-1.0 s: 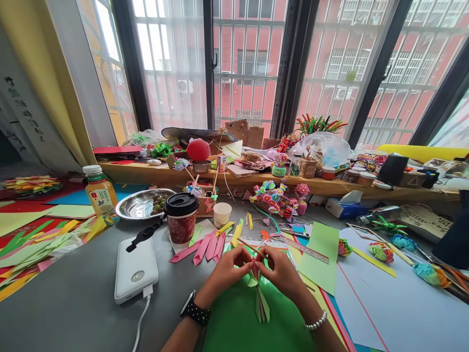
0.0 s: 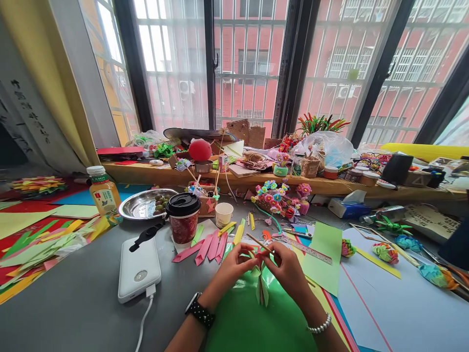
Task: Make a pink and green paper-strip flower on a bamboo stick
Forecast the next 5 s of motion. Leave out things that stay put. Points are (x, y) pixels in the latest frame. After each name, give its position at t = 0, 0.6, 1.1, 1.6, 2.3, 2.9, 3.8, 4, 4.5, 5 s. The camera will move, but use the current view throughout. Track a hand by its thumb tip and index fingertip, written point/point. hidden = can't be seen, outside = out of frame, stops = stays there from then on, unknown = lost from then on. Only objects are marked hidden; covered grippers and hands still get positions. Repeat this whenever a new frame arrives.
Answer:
pink and green folded paper flower: (260, 268) (255, 262) (254, 264) (254, 263) (253, 263) (253, 262) (255, 263) (253, 269) (249, 272) (251, 275)
bamboo stick: (267, 249) (269, 246) (268, 249) (267, 250) (265, 254) (265, 255) (269, 252) (266, 257) (266, 259) (266, 263)
left hand: (260, 261)/(255, 252) (262, 268)/(265, 255) (260, 269)/(265, 256) (259, 271)/(264, 259) (258, 268)/(262, 259) (258, 268)/(261, 261) (259, 269)/(263, 259) (252, 253)/(259, 256) (255, 256)/(258, 260) (257, 263)/(257, 260)
right hand: (263, 256)/(263, 260) (266, 253)/(262, 250) (264, 257)/(262, 257) (261, 256)/(258, 256) (263, 257)/(259, 259) (261, 257)/(258, 258) (264, 257)/(257, 254) (260, 262)/(255, 260) (260, 267)/(254, 268) (261, 272)/(255, 272)

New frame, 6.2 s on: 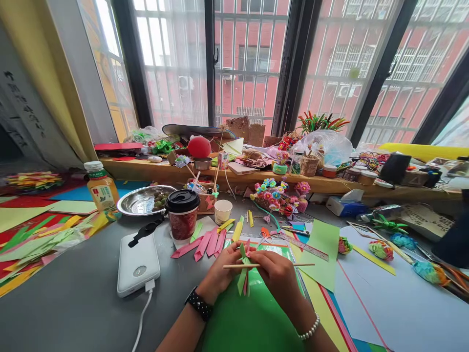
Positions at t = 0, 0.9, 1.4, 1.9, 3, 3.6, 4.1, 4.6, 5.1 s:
bamboo stick: (269, 265) (268, 271) (272, 261) (268, 264) (267, 265) (265, 274) (266, 274) (270, 269) (268, 271)

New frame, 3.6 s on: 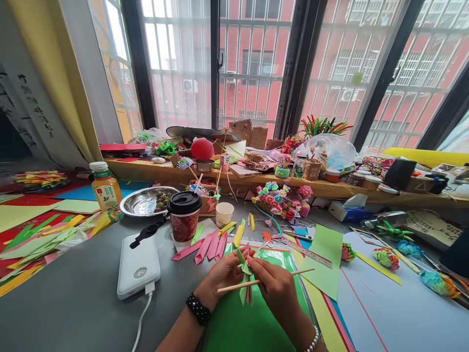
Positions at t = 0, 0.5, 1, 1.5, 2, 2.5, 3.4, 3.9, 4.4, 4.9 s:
bamboo stick: (267, 280) (268, 280) (272, 275) (270, 276) (270, 276) (269, 285) (271, 277) (269, 281) (273, 269) (275, 267)
right hand: (255, 270)/(246, 261) (256, 270)/(248, 264) (255, 272)/(249, 257) (257, 269)/(251, 264) (259, 268)/(251, 266) (259, 276)/(250, 266) (261, 269)/(254, 265) (258, 271)/(252, 268) (258, 273)/(252, 263) (259, 269)/(260, 268)

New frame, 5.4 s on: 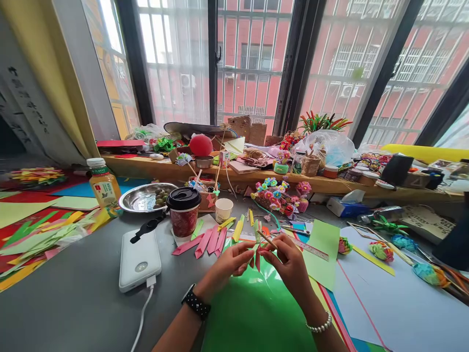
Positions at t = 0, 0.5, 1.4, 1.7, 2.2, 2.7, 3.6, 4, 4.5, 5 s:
bamboo stick: (274, 245) (268, 250) (265, 247) (266, 246) (265, 245) (279, 252) (282, 259) (281, 264) (284, 267) (285, 267)
left hand: (256, 253)/(258, 246) (262, 258)/(263, 248) (264, 266)/(263, 254) (263, 262)/(260, 242) (262, 258)/(258, 250) (258, 250)/(255, 236) (255, 256)/(256, 249) (254, 255)/(255, 260) (256, 257)/(259, 258) (255, 253)/(256, 252)
right hand: (262, 251)/(264, 255) (260, 253)/(258, 255) (260, 250)/(257, 255) (260, 249)/(258, 251) (258, 245)/(257, 250) (267, 248)/(265, 251) (261, 254)/(257, 255) (258, 257)/(255, 259) (256, 256)/(257, 263) (258, 253)/(257, 259)

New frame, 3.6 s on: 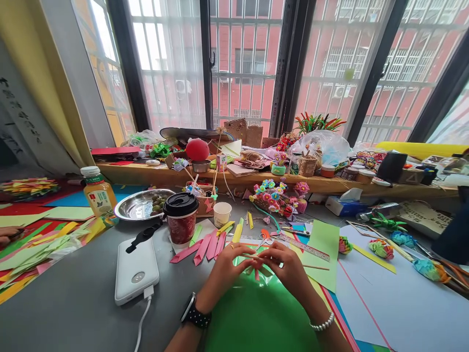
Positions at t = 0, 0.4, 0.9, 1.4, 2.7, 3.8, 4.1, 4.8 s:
pink and green folded paper flower: (256, 263) (254, 264) (254, 264) (255, 262) (249, 261) (256, 252) stops
left hand: (255, 260)/(256, 253) (254, 259)/(255, 265) (256, 261)/(259, 262) (255, 258)/(256, 256) (253, 257)/(254, 250) (253, 260)/(258, 257) stops

